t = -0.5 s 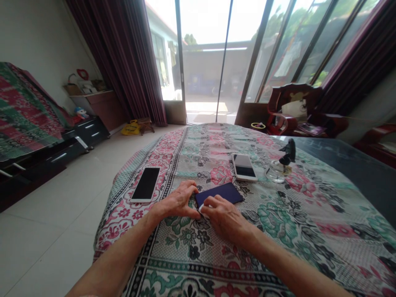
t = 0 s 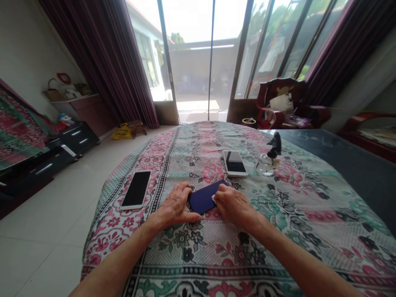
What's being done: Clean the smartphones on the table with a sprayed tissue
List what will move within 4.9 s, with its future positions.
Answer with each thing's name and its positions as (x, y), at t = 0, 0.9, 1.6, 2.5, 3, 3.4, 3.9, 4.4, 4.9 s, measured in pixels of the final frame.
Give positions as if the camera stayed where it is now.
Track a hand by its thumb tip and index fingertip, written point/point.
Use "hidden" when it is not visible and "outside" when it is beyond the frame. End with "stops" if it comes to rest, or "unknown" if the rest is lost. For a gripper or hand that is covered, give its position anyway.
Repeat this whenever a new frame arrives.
dark blue smartphone: (209, 197) (209, 198) (212, 197) (209, 199) (209, 196) (211, 196) (220, 198) stops
white tissue: (215, 198) (214, 189) (197, 199) (205, 193) (220, 184) (215, 188) (223, 188) (223, 188) (218, 190)
left hand: (198, 219)/(194, 194) (196, 217)/(194, 194) (193, 218)/(193, 195) (193, 218)/(192, 195) (193, 213)/(190, 193) (194, 211)/(196, 190) (201, 208)/(205, 187) stops
right hand: (217, 199)/(220, 206) (215, 194)/(214, 198) (201, 207)/(197, 203) (208, 197)/(204, 196) (224, 188)/(221, 188) (218, 192)/(216, 192) (227, 195)/(223, 193) (227, 193)/(223, 192) (222, 195)/(216, 193)

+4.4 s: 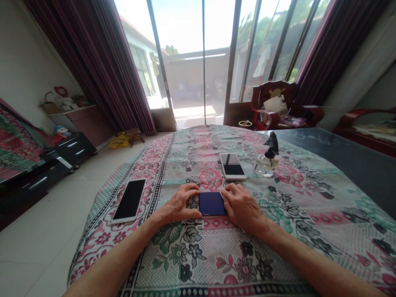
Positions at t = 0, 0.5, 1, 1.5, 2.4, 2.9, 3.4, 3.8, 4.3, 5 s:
dark blue smartphone: (220, 204) (221, 204) (226, 203) stops
white tissue: (222, 193) (216, 196) (202, 196) (202, 198) (201, 213) (207, 217) (210, 216) (211, 214) (241, 206) (242, 198)
left hand: (201, 217)/(202, 195) (201, 219)/(202, 196) (200, 218)/(201, 195) (198, 218)/(202, 197) (190, 208)/(202, 199) (190, 207)/(202, 199) (206, 231)/(206, 199) (207, 225)/(208, 199) stops
right hand: (225, 199)/(221, 197) (221, 201)/(215, 199) (207, 205)/(201, 202) (207, 206)/(200, 205) (206, 221)/(203, 223) (215, 223)/(207, 227) (217, 222)/(208, 223) (216, 219)/(210, 221) (244, 206)/(238, 211) (242, 198)/(237, 202)

